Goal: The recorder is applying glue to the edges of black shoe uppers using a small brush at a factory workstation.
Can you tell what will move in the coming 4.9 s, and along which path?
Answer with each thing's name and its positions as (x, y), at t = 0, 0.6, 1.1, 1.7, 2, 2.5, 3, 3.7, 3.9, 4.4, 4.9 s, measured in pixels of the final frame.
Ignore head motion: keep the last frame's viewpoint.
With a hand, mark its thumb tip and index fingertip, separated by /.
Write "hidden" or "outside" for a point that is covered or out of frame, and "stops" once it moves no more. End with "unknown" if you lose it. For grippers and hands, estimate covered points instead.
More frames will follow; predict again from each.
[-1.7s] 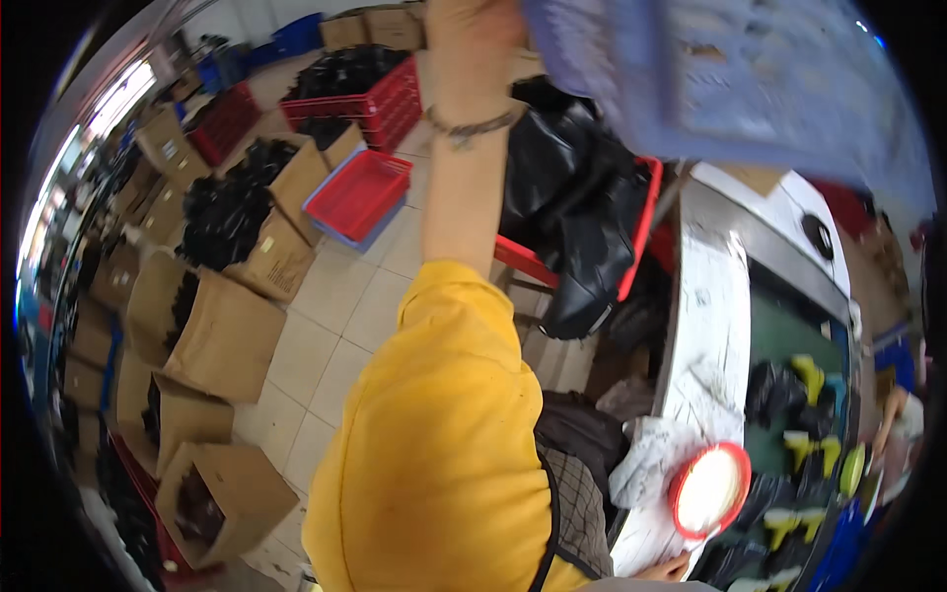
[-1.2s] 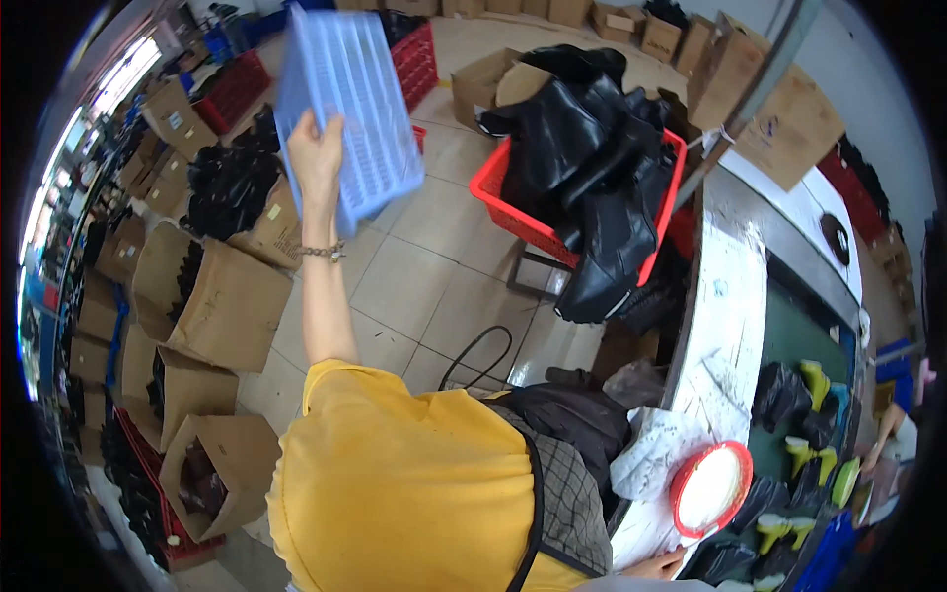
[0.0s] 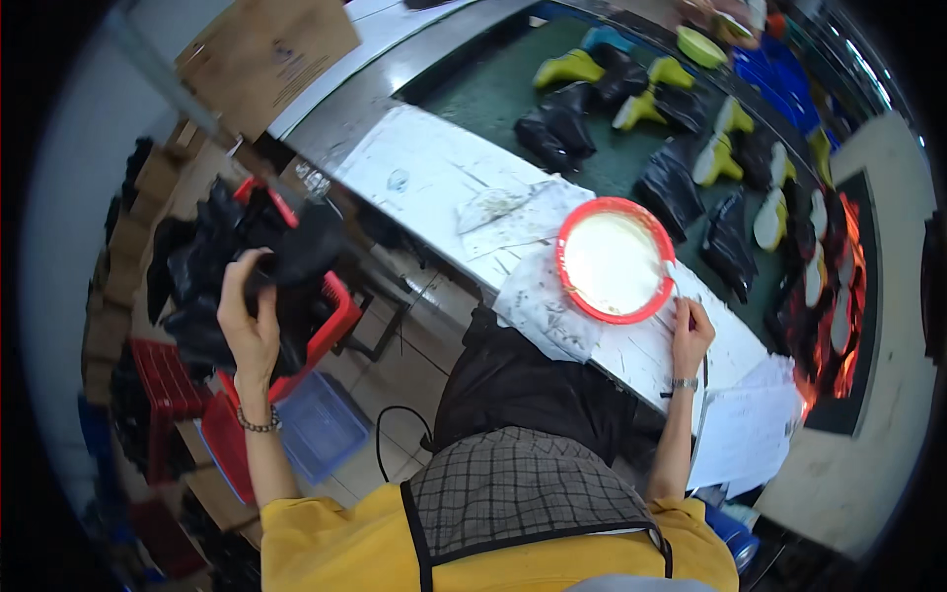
white and purple glue brush: (675, 286) (692, 297) (621, 256) (664, 283) (658, 280) (655, 276) (634, 278) (661, 287) (663, 288) (650, 230) (625, 285)
black leather shoe upper: (300, 255) (491, 204) (523, 322) (520, 313) (531, 306) (549, 273) (547, 224) (512, 208) (503, 193) (561, 239) (578, 187)
left hand: (269, 285)/(266, 256) (495, 184)/(482, 148) (543, 322)/(550, 326) (523, 305)/(526, 293) (539, 291)/(534, 287) (555, 254)/(549, 252) (550, 199)/(541, 196) (477, 268)/(492, 180) (468, 250)/(482, 173) (506, 301)/(526, 215) (535, 240)/(547, 169)
right hand: (681, 303)/(680, 299) (685, 317)/(691, 305) (583, 293)/(593, 262) (670, 292)/(676, 284) (668, 292)/(673, 284) (662, 291)/(667, 277) (648, 289)/(651, 274) (671, 297)/(674, 292) (672, 298)/(673, 294) (655, 251)/(661, 241) (640, 298)/(648, 285)

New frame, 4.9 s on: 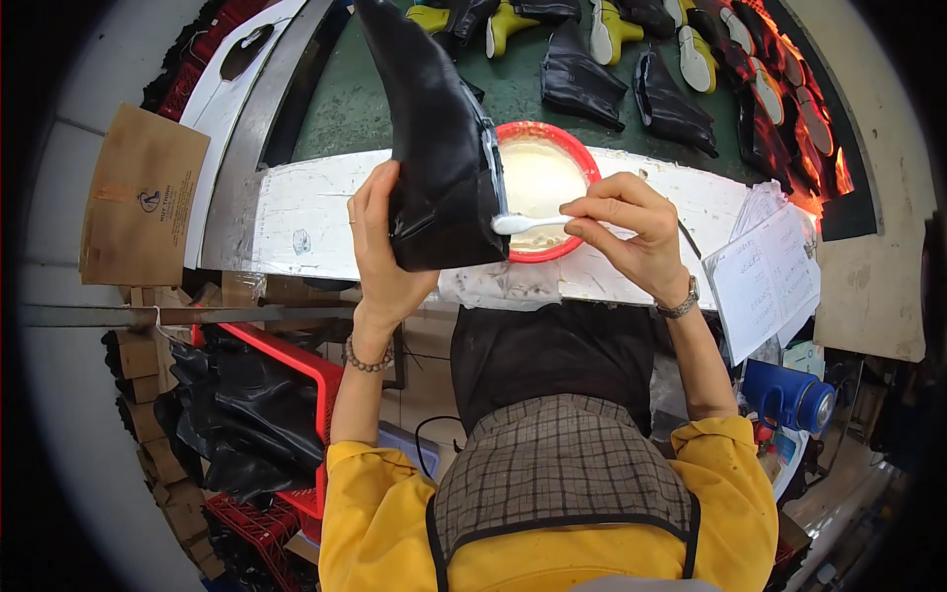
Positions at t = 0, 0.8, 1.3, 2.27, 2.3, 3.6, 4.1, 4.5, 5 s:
white and purple glue brush: (547, 222) (539, 165) (535, 166) (539, 154) (543, 155) (645, 155) (637, 151) (638, 148) (637, 159)
black leather shoe upper: (441, 155) (429, 251) (429, 258) (458, 251) (458, 250) (363, 98) stops
black leather shoe upper: hidden hidden hidden hidden hidden hidden (194, 428) (199, 418) (135, 365)
left hand: (437, 230)/(392, 165) (320, 338)/(346, 267) (315, 346)/(340, 281) (346, 335)/(382, 270) (346, 336)/(382, 269) (339, 120)/(362, 112) (286, 233)/(260, 211) (216, 402)/(191, 425) (136, 410)/(142, 420)
right hand: (573, 226)/(572, 208) (571, 169)/(567, 152) (559, 169)/(550, 157) (571, 166)/(569, 149) (572, 166)/(571, 149) (650, 168)/(640, 174) (645, 162)/(638, 175) (637, 161)/(642, 187) (632, 174)/(632, 187)

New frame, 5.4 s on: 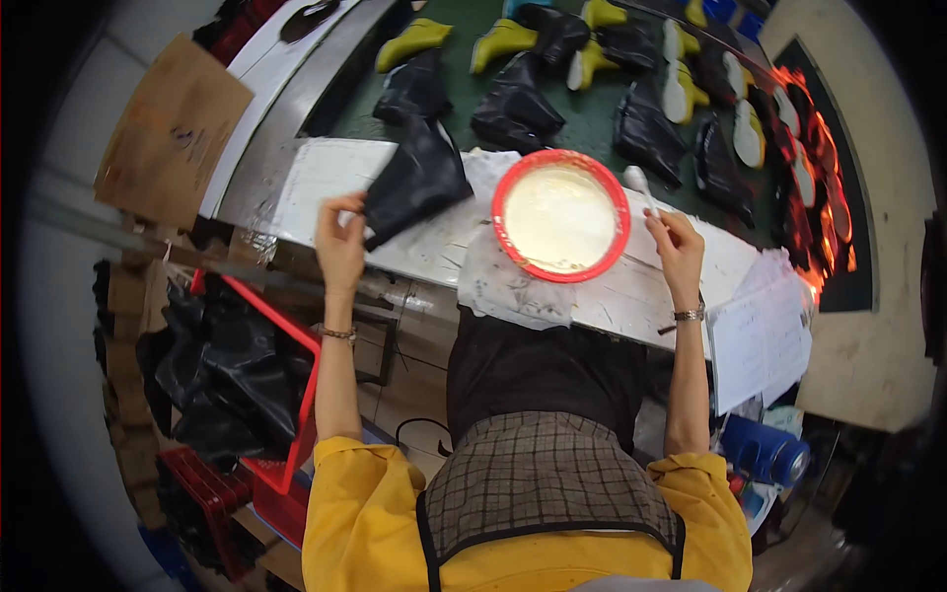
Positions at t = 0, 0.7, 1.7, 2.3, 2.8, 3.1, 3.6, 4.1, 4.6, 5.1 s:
white and purple glue brush: (650, 203) (628, 233) (567, 240) (622, 224) (590, 221) (600, 215) (598, 210) (630, 195) (604, 229) (577, 254)
black leather shoe upper: (417, 181) (427, 209) (463, 238) (427, 200) (475, 203) (514, 225) (511, 222) (527, 209) (519, 169) (504, 157)
left hand: (354, 222)/(351, 210) (441, 172)/(425, 167) (472, 220)/(466, 212) (427, 261)/(397, 179) (414, 273)/(450, 200) (448, 293)/(490, 236) (450, 276)/(460, 213) (470, 271)/(476, 217) (480, 231)/(470, 175) (456, 208)/(461, 160)
right hand: (652, 220)/(650, 216) (642, 243)/(646, 235) (582, 246)/(584, 231) (634, 232)/(639, 228) (606, 233)/(608, 220) (613, 227)/(616, 216) (615, 220)/(619, 203) (642, 213)/(643, 200) (616, 245)/(621, 226) (603, 263)/(603, 252)

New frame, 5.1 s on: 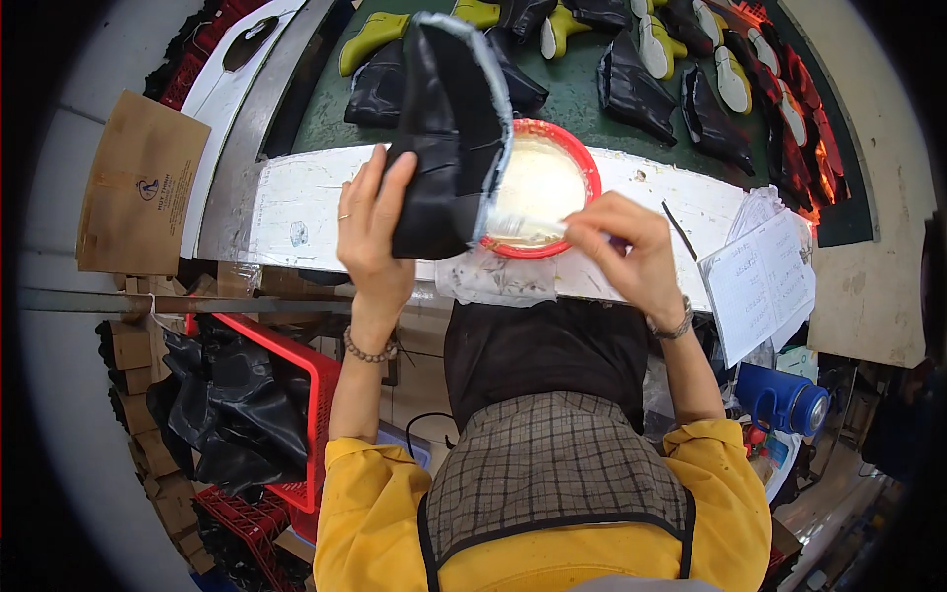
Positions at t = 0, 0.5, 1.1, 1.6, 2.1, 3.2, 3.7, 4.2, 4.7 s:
white and purple glue brush: (545, 226) (587, 177) (578, 211) (546, 199) (536, 166) (627, 160) (631, 163) (631, 151) (602, 205)
black leather shoe upper: (450, 141) (416, 248) (439, 246) (511, 275) (493, 261) (417, 83) stops
black leather shoe upper: hidden hidden hidden hidden hidden (181, 402) (193, 400) (179, 322) (392, 243)
left hand: (409, 203)/(400, 155) (355, 262)/(353, 246) (374, 263)/(373, 239) (441, 289)/(458, 250) (422, 278)/(437, 250) (307, 192)/(291, 159) (183, 417)/(173, 419) (157, 359)/(151, 340) (432, 232)/(424, 183)
right hand: (574, 231)/(572, 220) (601, 191)/(602, 180) (597, 217)/(594, 202) (575, 204)/(567, 186) (565, 162)/(558, 146) (641, 170)/(635, 175) (652, 153)/(650, 176) (639, 167)/(632, 160) (617, 213)/(621, 203)

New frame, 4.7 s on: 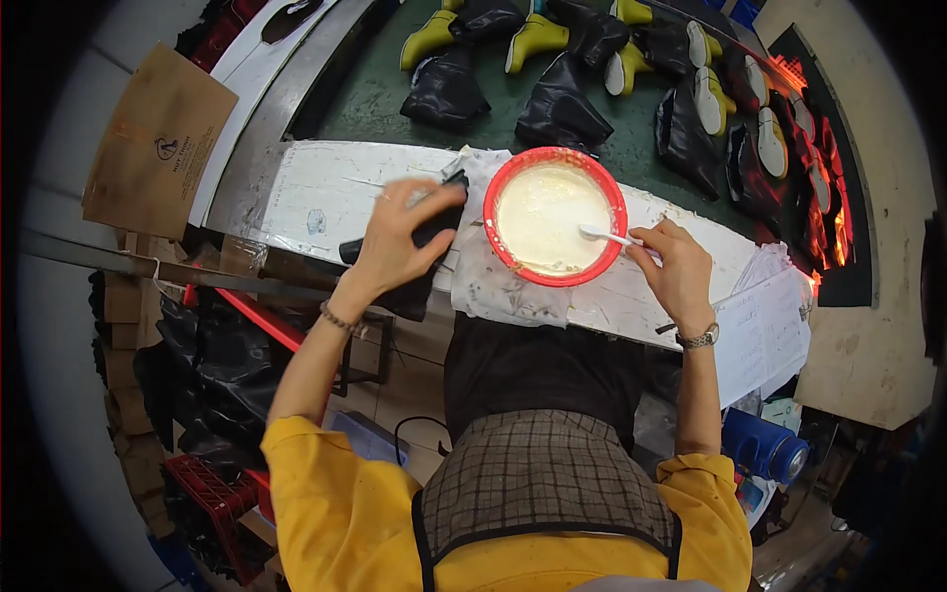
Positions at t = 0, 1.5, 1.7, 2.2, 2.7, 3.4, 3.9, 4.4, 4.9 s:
white and purple glue brush: (617, 238) (590, 256) (596, 245) (573, 194) (504, 284) (437, 308) (467, 309) (616, 224) (628, 169)
black leather shoe upper: (411, 252) (484, 318) (479, 302) (454, 224) (429, 188) (433, 184) (466, 170) (484, 184) (540, 238)
left hand: (448, 243)/(447, 194) (527, 311)/(520, 295) (518, 285)/(515, 265) (457, 157)/(441, 132) (413, 125)/(412, 101) (421, 118)/(431, 102) (481, 252)/(407, 156) (460, 255)/(427, 178) (482, 301)/(480, 225)
right hand: (631, 248)/(635, 238) (609, 254)/(609, 241) (610, 251)/(613, 238) (551, 245)/(558, 216) (457, 294)/(469, 227) (451, 291)/(467, 271) (482, 284)/(476, 261) (620, 231)/(627, 222) (638, 188)/(641, 173)

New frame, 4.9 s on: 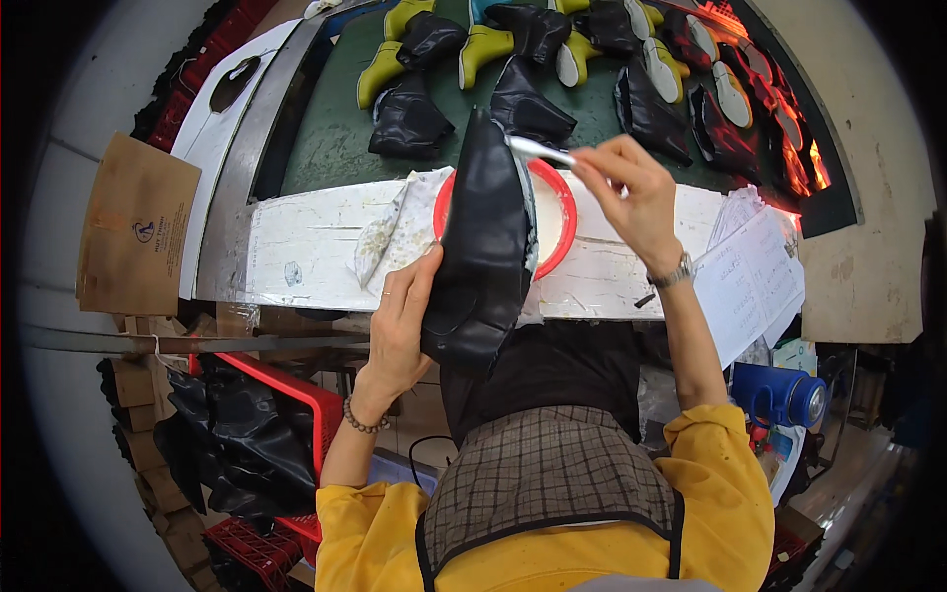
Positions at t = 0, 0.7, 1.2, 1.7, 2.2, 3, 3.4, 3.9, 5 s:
white and purple glue brush: (562, 157) (537, 265) (567, 208) (554, 226) (490, 147) (594, 203) (584, 249) (544, 227) (483, 230)
black leather shoe upper: (482, 244) (433, 174) (402, 251) (406, 265) (439, 258) (430, 292) (418, 279) (464, 298) (515, 316)
left hand: (451, 315)/(428, 244) (436, 233)/(376, 177) (370, 312)/(377, 297) (342, 326)/(373, 293) (415, 323)/(421, 324) (370, 346)/(391, 319) (351, 333)/(363, 272) (396, 350)/(423, 319) (442, 371)/(477, 331)
right hand: (577, 172)/(576, 157) (552, 271)/(547, 255) (582, 209)/(587, 203) (572, 230)/(568, 217) (476, 287)/(509, 148) (604, 224)/(601, 207) (594, 256)/(589, 237) (566, 230)/(556, 213) (508, 228)/(500, 211)

